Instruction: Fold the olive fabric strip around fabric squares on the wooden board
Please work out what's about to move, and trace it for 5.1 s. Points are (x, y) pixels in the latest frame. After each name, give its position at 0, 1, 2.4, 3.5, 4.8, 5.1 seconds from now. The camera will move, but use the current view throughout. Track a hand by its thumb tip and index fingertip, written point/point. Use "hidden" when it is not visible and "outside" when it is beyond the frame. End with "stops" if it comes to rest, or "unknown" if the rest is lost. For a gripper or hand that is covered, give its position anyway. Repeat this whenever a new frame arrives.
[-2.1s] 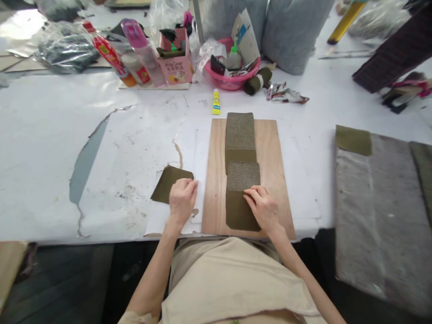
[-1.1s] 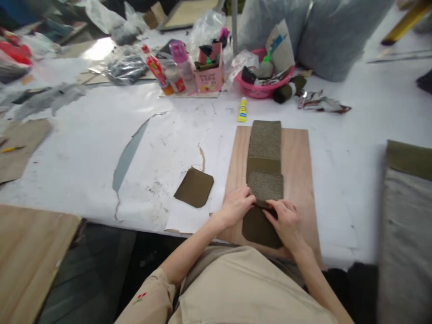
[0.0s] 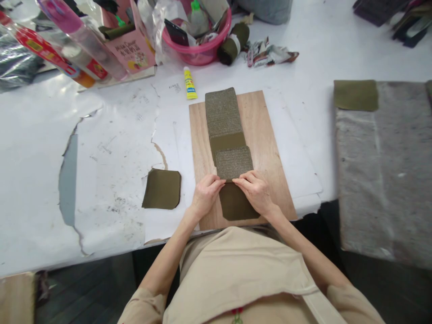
left hand: (223, 185)/(226, 183) (220, 187)/(226, 184) (224, 191)/(230, 182) (224, 192)/(235, 182) (232, 190)/(246, 181) (234, 190)/(248, 181)
right hand: (238, 183)/(232, 182) (237, 185)/(230, 183) (237, 184)/(230, 183) (251, 184)/(244, 182) (260, 182)/(253, 181) (261, 182)/(254, 180)

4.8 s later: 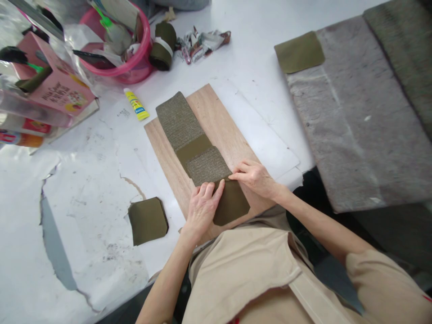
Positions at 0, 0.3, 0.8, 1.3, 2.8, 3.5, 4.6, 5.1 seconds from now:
olive fabric square: (228, 202) (228, 201) (228, 201) (228, 201) (228, 202) (150, 217) (148, 220) (148, 220)
left hand: (214, 195)/(223, 181) (216, 194)/(226, 180) (218, 193)/(230, 178) (210, 198)/(218, 184) (211, 197)/(213, 197) (131, 227)/(129, 219) (199, 197)/(199, 189) (207, 192)/(206, 184)
right hand: (236, 178)/(230, 178) (237, 177)/(231, 178) (240, 177)/(234, 177) (241, 180)/(231, 177) (230, 182)/(231, 180) (229, 186)/(229, 182) (217, 185)/(216, 185) (218, 188)/(216, 190)

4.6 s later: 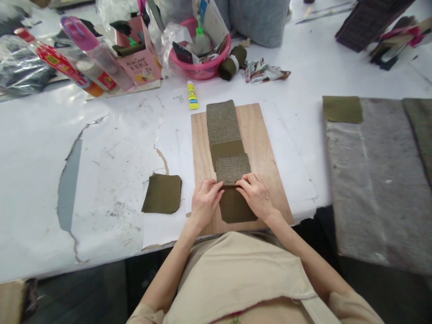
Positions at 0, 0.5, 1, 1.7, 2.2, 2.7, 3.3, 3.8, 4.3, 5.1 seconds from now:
left hand: (221, 191)/(222, 184) (227, 190)/(229, 182) (228, 189)/(228, 188) (222, 188)/(224, 186) (219, 190)/(225, 186) (218, 191)/(225, 187) (219, 192)/(226, 187) (213, 193)/(221, 186) (221, 194)/(231, 184) (224, 195)/(233, 185)
right hand: (239, 187)/(238, 187) (239, 190)/(238, 191) (249, 188)/(250, 181) (236, 186)/(231, 184) (238, 186)/(231, 184) (237, 187)/(230, 186) (237, 187)/(230, 186) (236, 187)/(230, 185) (242, 185)/(236, 185) (250, 185)/(243, 184)

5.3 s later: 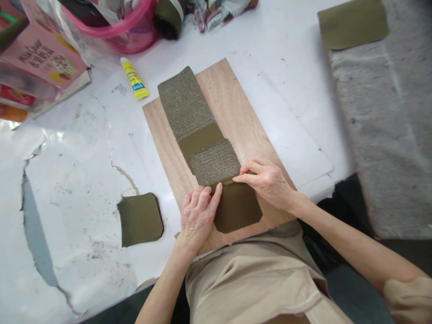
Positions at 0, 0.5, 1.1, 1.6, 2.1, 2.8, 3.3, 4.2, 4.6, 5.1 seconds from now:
olive fabric square: (236, 207) (235, 207) (236, 206) (236, 206) (235, 206) (236, 206) (237, 204) (147, 211) (145, 214) (141, 217)
olive fabric square: hidden hidden hidden hidden hidden hidden hidden (232, 202) (229, 205) (225, 209)
left hand: (211, 201)/(220, 185) (214, 201)/(225, 184) (218, 195)/(231, 181) (221, 194)/(238, 178) (217, 199)/(228, 186) (225, 193)/(227, 185) (216, 202)/(218, 199) (113, 234)/(117, 224) (119, 235)/(117, 227) (199, 208)/(203, 202)
right hand: (242, 180)/(234, 180) (244, 179)/(235, 180) (247, 179)/(238, 180) (255, 179)/(243, 177) (246, 178)/(242, 177) (246, 186)/(245, 191) (249, 182)/(250, 180) (238, 190)/(240, 184) (238, 191)/(239, 188) (221, 185)/(218, 185)

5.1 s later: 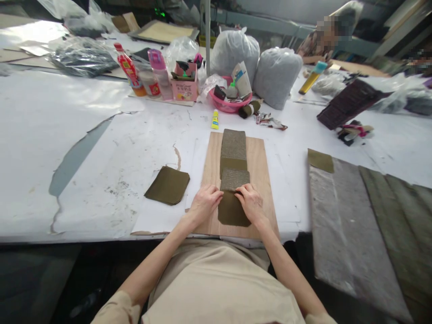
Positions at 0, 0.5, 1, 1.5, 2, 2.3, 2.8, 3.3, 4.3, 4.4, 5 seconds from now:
left hand: (221, 197)/(222, 196) (225, 193)/(224, 191) (224, 193)/(226, 188) (226, 193)/(225, 194) (226, 193)/(226, 192) (226, 191)/(227, 191) (223, 191)/(226, 191) (222, 192)/(226, 191) (220, 194)/(224, 192) (219, 195)/(224, 192) (223, 198)/(231, 190)
right hand: (237, 193)/(235, 193) (238, 193)/(236, 190) (238, 195)/(234, 196) (252, 195)/(254, 197) (235, 191)/(233, 191) stops

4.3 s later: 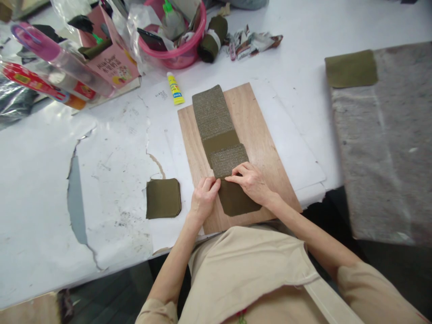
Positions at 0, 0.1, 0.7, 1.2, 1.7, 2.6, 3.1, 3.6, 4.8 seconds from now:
left hand: (217, 186)/(220, 181) (216, 188)/(220, 181) (221, 190)/(227, 177) (220, 190)/(226, 177) (219, 190)/(227, 177) (224, 189)/(232, 177) (226, 187)/(236, 176) (225, 186)/(236, 174) (229, 185)/(243, 174)
right hand: (233, 179)/(225, 180) (233, 179)/(226, 180) (232, 179)/(227, 179) (235, 176)/(232, 178) (240, 177)/(234, 177) (247, 175)/(242, 174) (251, 174)/(244, 175) (252, 174)/(245, 173) (254, 173)/(249, 172)

